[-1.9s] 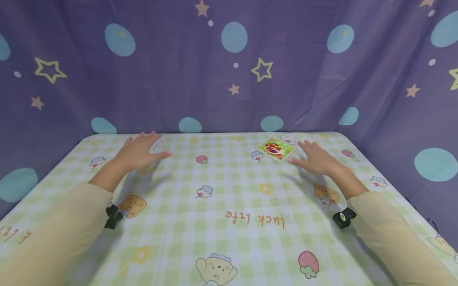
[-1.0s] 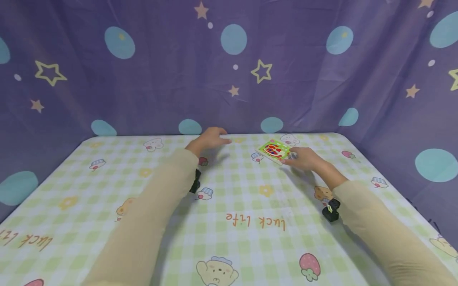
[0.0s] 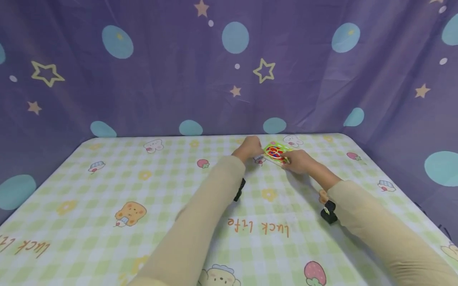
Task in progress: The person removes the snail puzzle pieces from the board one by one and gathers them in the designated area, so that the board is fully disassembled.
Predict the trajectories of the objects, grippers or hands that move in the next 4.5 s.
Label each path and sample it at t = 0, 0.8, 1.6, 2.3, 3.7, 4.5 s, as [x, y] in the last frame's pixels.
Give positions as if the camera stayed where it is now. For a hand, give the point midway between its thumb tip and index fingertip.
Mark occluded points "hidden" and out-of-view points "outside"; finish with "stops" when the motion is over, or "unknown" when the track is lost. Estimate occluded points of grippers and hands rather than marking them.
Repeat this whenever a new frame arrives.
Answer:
wooden snail puzzle board: [277, 153] [264, 162] [251, 170] [240, 181] [233, 202] [233, 203]
left hand: [256, 151] [247, 161] [238, 172] [229, 185] [220, 209] [220, 203]
right hand: [275, 160] [267, 169] [255, 176] [244, 186] [238, 208] [237, 206]

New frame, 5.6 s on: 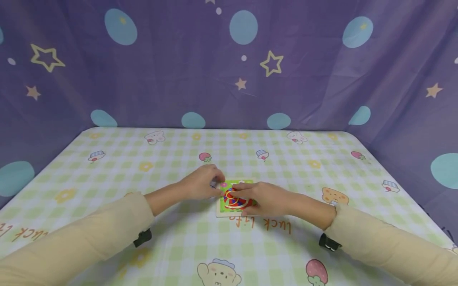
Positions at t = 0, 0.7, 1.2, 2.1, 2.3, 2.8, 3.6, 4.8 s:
green corner puzzle piece with pink flower: [225, 186] [225, 186] [225, 186] [227, 186] [227, 185] [227, 184] [227, 184] [215, 181]
left hand: [218, 188] [220, 184] [220, 183] [220, 180] [220, 181] [222, 180] [222, 181] [209, 176]

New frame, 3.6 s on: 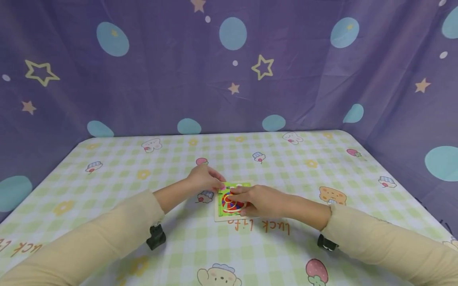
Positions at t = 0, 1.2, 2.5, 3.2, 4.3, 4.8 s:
green corner puzzle piece with pink flower: [224, 188] [212, 185] [160, 184] [155, 186] stops
left hand: [219, 185] [206, 180] [156, 179] [152, 182] stops

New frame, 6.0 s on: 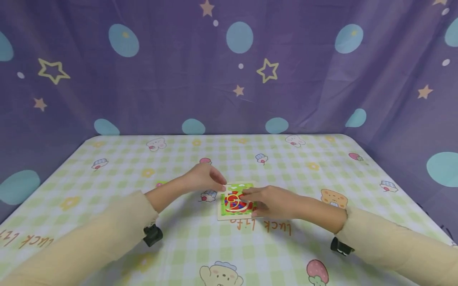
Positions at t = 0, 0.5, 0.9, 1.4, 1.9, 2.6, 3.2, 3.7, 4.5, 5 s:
green edge puzzle piece with red patch: [236, 188] [236, 188] [237, 188] [238, 187] [239, 187] [239, 184] [218, 182] [198, 185] [182, 186] [183, 185]
left hand: [220, 187] [227, 189] [227, 187] [228, 185] [229, 182] [229, 181] [210, 179] [191, 181] [175, 182] [176, 183]

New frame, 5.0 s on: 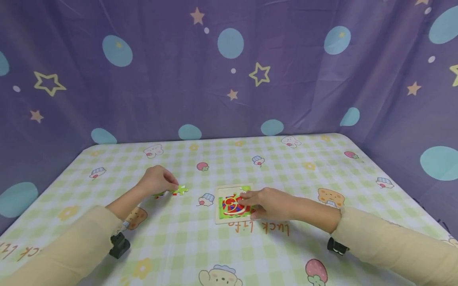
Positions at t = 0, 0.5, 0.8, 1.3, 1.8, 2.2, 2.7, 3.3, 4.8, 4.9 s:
left hand: [173, 188] [173, 188] [173, 184] [197, 176] [225, 182] [236, 185] [236, 188] [236, 181] [237, 190] [238, 189]

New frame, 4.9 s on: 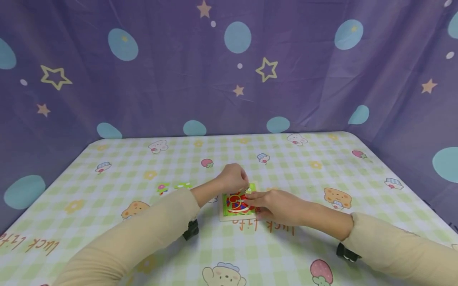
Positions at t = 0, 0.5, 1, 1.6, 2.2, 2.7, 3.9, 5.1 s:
green corner puzzle piece with white cloud: [250, 188] [251, 188] [251, 188] [252, 187] [228, 182] [210, 184] [206, 187] hidden
left hand: [242, 187] [243, 187] [243, 186] [246, 183] [222, 177] [205, 178] [209, 183] [223, 201]

